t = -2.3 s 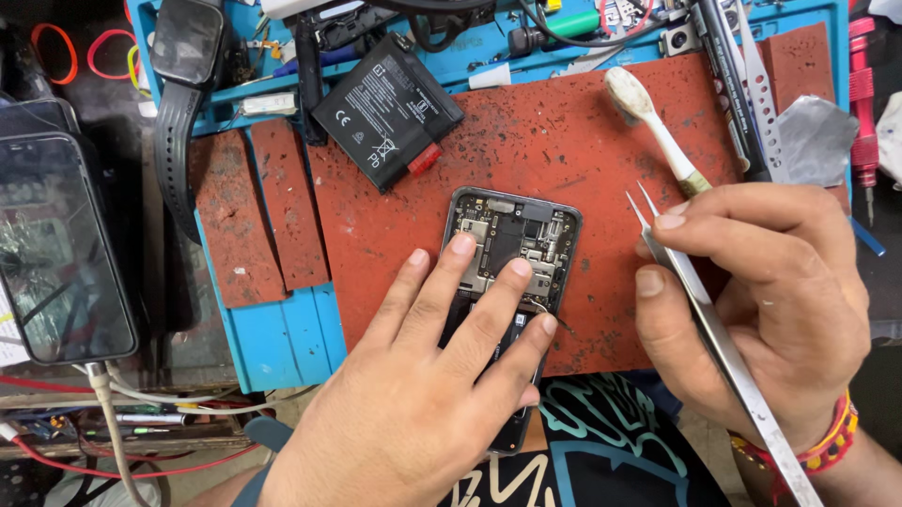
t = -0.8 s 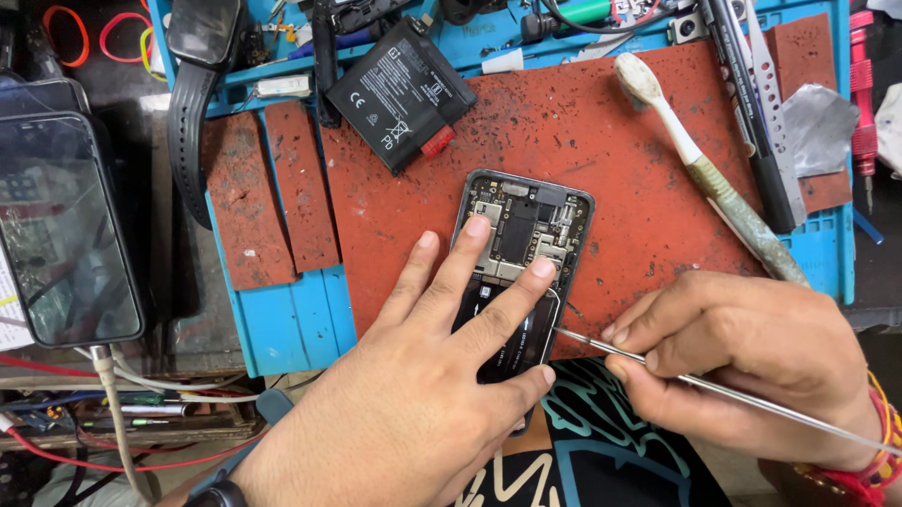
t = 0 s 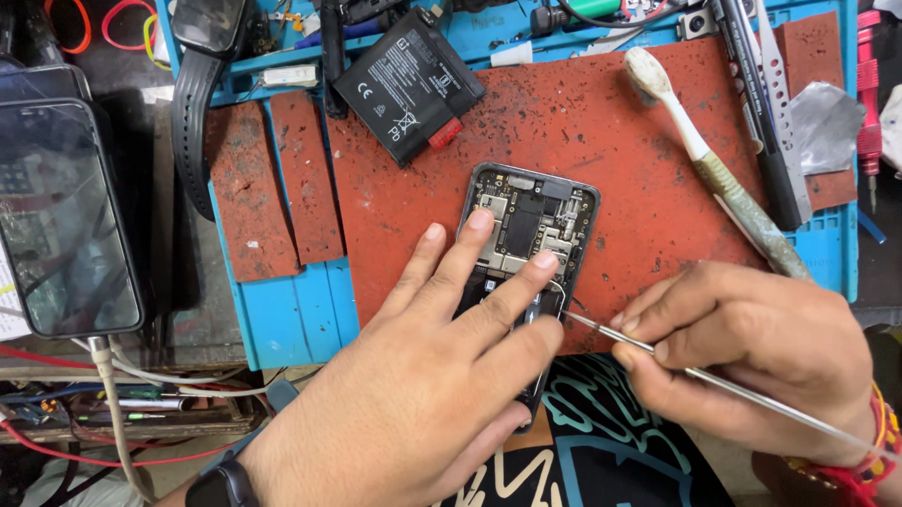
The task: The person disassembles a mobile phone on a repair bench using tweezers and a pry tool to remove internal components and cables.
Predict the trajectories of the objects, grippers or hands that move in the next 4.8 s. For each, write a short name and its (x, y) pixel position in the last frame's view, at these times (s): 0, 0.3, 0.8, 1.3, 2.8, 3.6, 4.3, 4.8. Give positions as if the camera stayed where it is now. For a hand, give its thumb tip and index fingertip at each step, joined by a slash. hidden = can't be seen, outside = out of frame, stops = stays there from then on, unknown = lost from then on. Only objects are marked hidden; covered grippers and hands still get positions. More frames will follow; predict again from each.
plain steel tweezers: (733, 387) (729, 418) (712, 437) (707, 432) (704, 425) (711, 415) (753, 386) (718, 379)
left hand: (526, 420)/(544, 334) (527, 414)/(561, 296) (532, 420)/(556, 344) (533, 422)/(557, 345) (535, 420)/(555, 346) (506, 420)/(495, 391) (492, 389)/(494, 340) (468, 320)/(467, 268)
right hand: (626, 350)/(679, 358) (607, 379)/(664, 380) (598, 409)/(644, 410) (600, 415)/(641, 414) (601, 408)/(643, 401) (602, 397)/(645, 391) (668, 372)/(710, 367) (633, 361)/(659, 342)

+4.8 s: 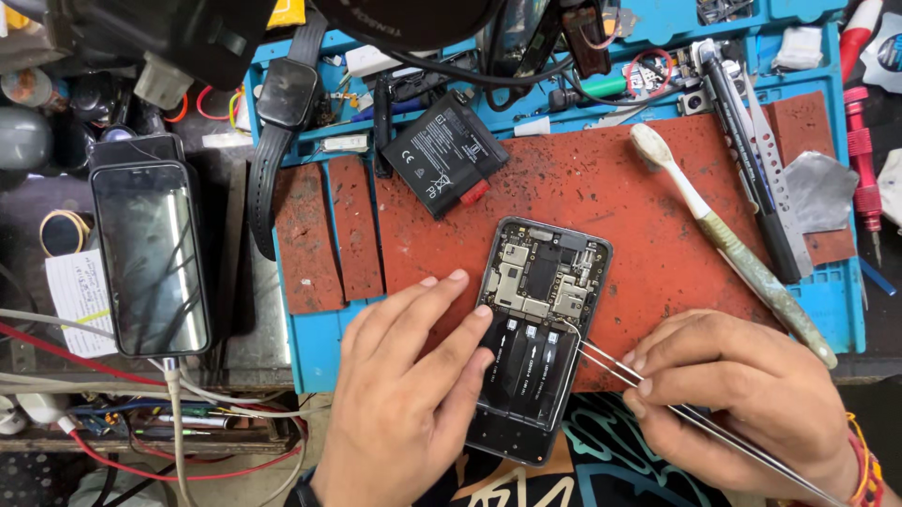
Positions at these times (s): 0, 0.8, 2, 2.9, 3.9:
opened smartphone with exposed board: (534, 335) (525, 333) (519, 326) stops
plain steel tweezers: (705, 424) (613, 393) (590, 391) (591, 388) (586, 382)
right hand: (630, 404)/(650, 387) (532, 354)/(558, 341) (523, 357)/(543, 343) (525, 348)/(553, 346) (527, 356)/(545, 340)

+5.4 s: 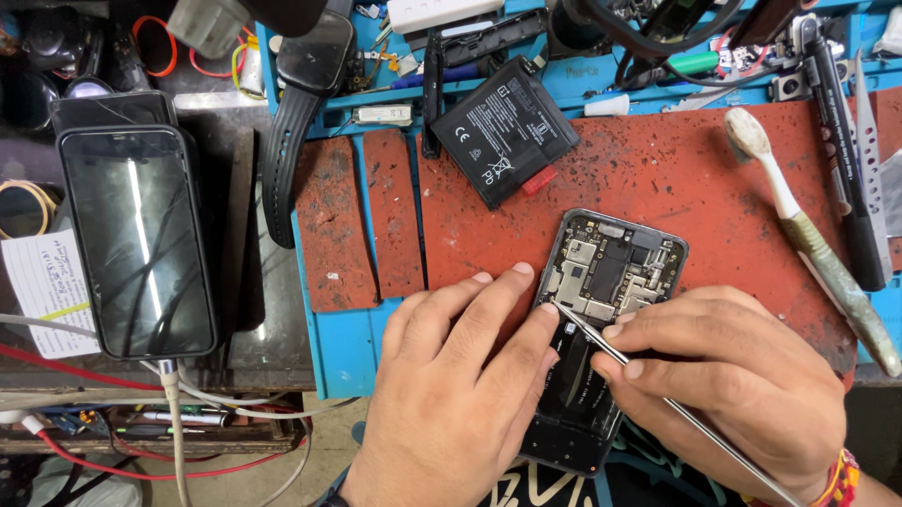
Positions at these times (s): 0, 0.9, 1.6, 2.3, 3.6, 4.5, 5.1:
opened smartphone with exposed board: (593, 332) (597, 339) (604, 347) (613, 376) (622, 377) (643, 396) (649, 399)
plain steel tweezers: (676, 407) (680, 414) (669, 476) (719, 497) (694, 493) stops
left hand: (550, 365)/(549, 306) (555, 362)/(550, 310) (544, 337)/(537, 281) (556, 421)/(592, 360) (553, 405)/(584, 356) (565, 419)/(588, 381) (564, 423)/(590, 382)
right hand: (598, 373)/(634, 358) (612, 375)/(651, 374) (596, 458)/(600, 432) (601, 472)/(577, 433) (585, 458)/(571, 432) (585, 458)/(568, 436) (586, 456)/(574, 426)

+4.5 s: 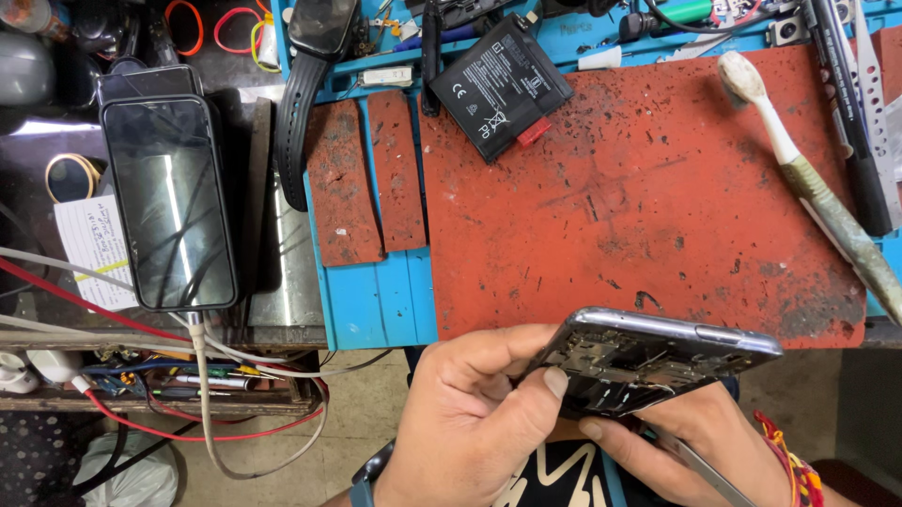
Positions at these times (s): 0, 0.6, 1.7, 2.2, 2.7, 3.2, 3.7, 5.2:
opened smartphone with exposed board: (645, 362) (654, 368) (656, 371) (658, 373) (659, 371) (654, 351) (642, 376) (617, 381)
plain steel tweezers: (705, 469) (706, 468) (710, 468) (714, 468) (732, 470) (745, 466) hidden (766, 407)
left hand: (561, 377)/(585, 342) (560, 381)/(587, 344) (566, 388)/(589, 349) (566, 390)/(592, 346) (568, 395)/(592, 346) (576, 409)/(596, 334) (485, 313)/(509, 225) (555, 459)/(501, 325)
right hand: (593, 433)/(575, 410) (596, 435)/(584, 405) (598, 431)/(586, 409) (601, 436)/(592, 416) (604, 434)/(589, 404) (625, 433)/(608, 395) (771, 449)/(747, 391) (627, 478)/(641, 453)

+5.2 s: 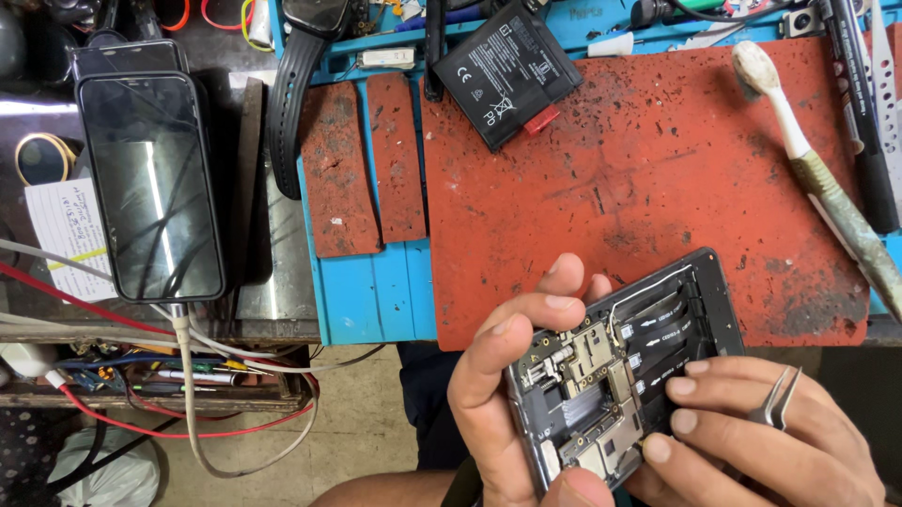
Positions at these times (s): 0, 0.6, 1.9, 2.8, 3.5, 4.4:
opened smartphone with exposed board: (627, 377) (629, 380) (608, 351) (577, 303) (541, 304) (576, 272)
plain steel tweezers: (775, 404) (774, 406) (763, 387) (749, 383) outside outside
black marker pen: (860, 110) (860, 110) (860, 110) (860, 110) (860, 110) outside
left hand: (570, 461)/(510, 319) (578, 478)/(521, 331) (523, 382)/(494, 282) (470, 303)/(427, 193) (536, 231)/(549, 190) (575, 371)/(614, 205)
right hand: (631, 473)/(647, 450) (640, 465)/(655, 439) (619, 436)/(660, 425) (652, 382)/(670, 348) outside/(872, 311) (868, 105)/outside

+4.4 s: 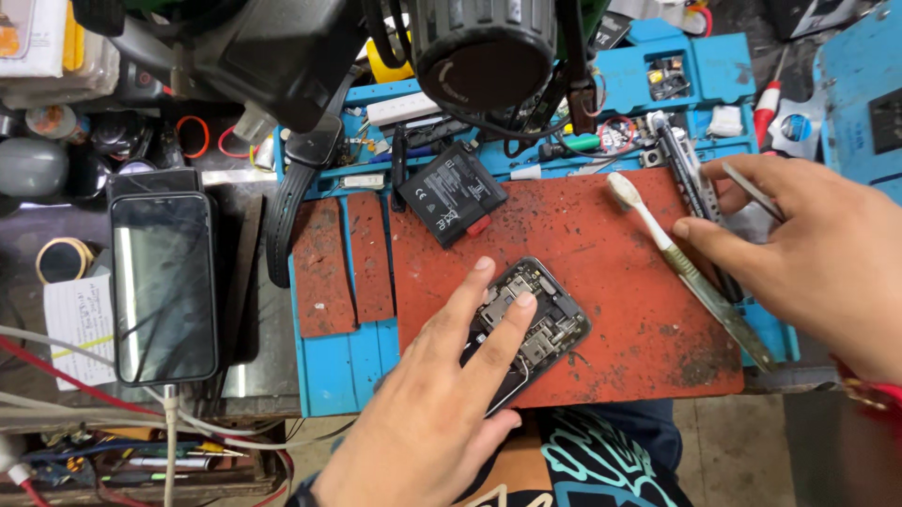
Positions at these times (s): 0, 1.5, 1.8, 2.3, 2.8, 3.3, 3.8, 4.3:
opened smartphone with exposed board: (507, 345) (478, 332) (474, 333) (492, 347) (503, 326) (494, 325) (491, 333) (488, 332)
plain steel tweezers: (754, 193) (520, 351) (521, 351) (657, 330) (747, 117) (735, 97) (645, 284) (637, 266)
black marker pen: (695, 197) (816, 168) stops
small metal camera bracket: (653, 156) (653, 156) (653, 156) (653, 156) (653, 156) (669, 144) (575, 298) (572, 292)
left hand: (515, 429)/(526, 295) (534, 395)/(525, 320) (536, 391)/(528, 317) (544, 399)/(529, 339) (549, 385)/(532, 327) (549, 390)/(533, 326) (548, 392)/(530, 332) (546, 387)/(528, 300)
right hand: (691, 225)/(722, 171) (554, 359)/(574, 346) (553, 361)/(577, 348) (612, 332)/(611, 307) (718, 151)/(731, 129) (701, 139)/(704, 140) (611, 304)/(609, 276) (593, 295)/(597, 280)

